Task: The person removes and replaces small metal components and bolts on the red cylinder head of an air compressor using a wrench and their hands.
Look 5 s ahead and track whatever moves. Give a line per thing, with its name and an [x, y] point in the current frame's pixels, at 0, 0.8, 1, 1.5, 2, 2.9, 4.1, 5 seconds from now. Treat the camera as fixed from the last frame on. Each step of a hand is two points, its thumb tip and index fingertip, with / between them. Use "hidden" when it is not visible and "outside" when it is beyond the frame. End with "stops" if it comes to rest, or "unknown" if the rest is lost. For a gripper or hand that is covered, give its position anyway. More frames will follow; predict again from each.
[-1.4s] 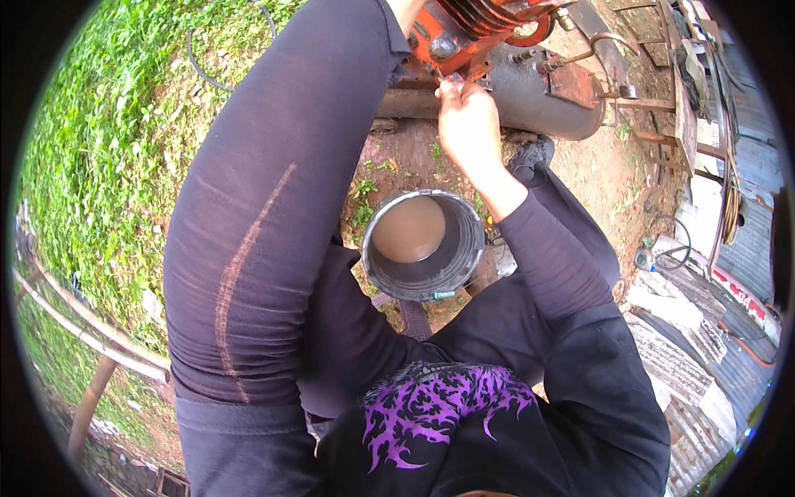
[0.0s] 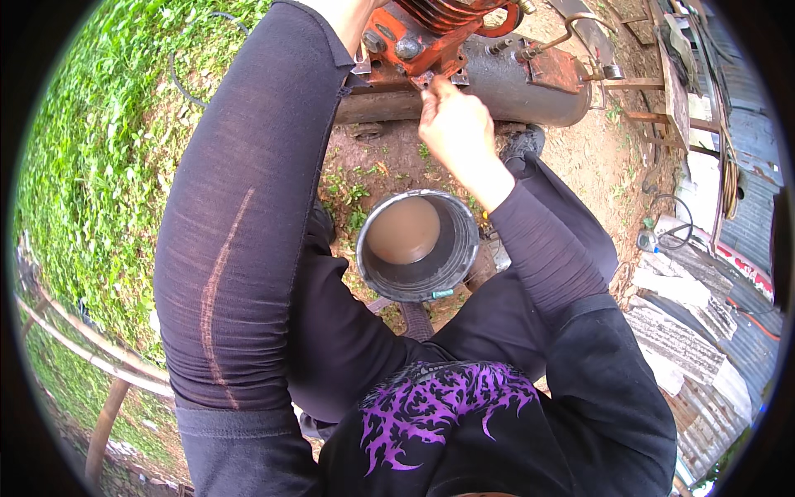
small metal wrench: [419, 87] [446, 82] [448, 83] [437, 85] [417, 92] [438, 84] stops
right hand: [429, 96]/[435, 98] [448, 90]/[451, 85] [451, 88]/[453, 82] [442, 98]/[441, 87] [427, 106]/[430, 100] [443, 99]/[446, 94] [449, 99]/[456, 98] [438, 97]/[444, 94]

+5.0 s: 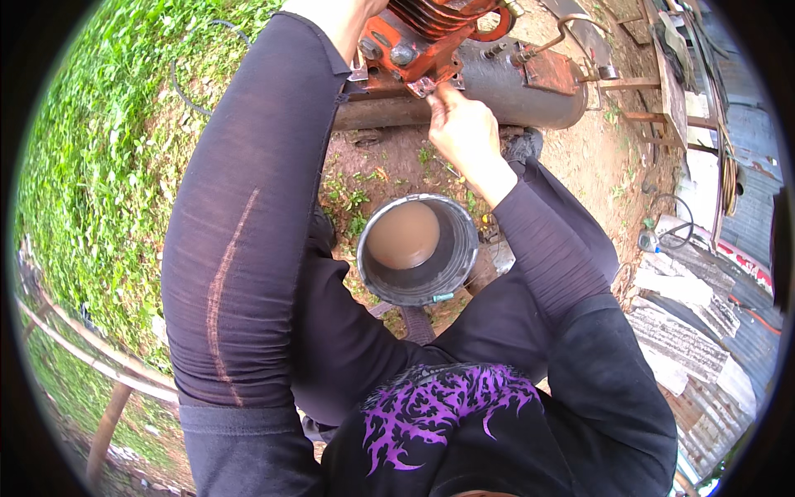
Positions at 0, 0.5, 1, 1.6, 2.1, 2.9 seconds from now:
right hand: [434, 102]/[440, 99] [435, 88]/[444, 88] [435, 97]/[440, 97] [437, 98]/[442, 97] [434, 95]/[436, 89] [438, 85]/[444, 81]

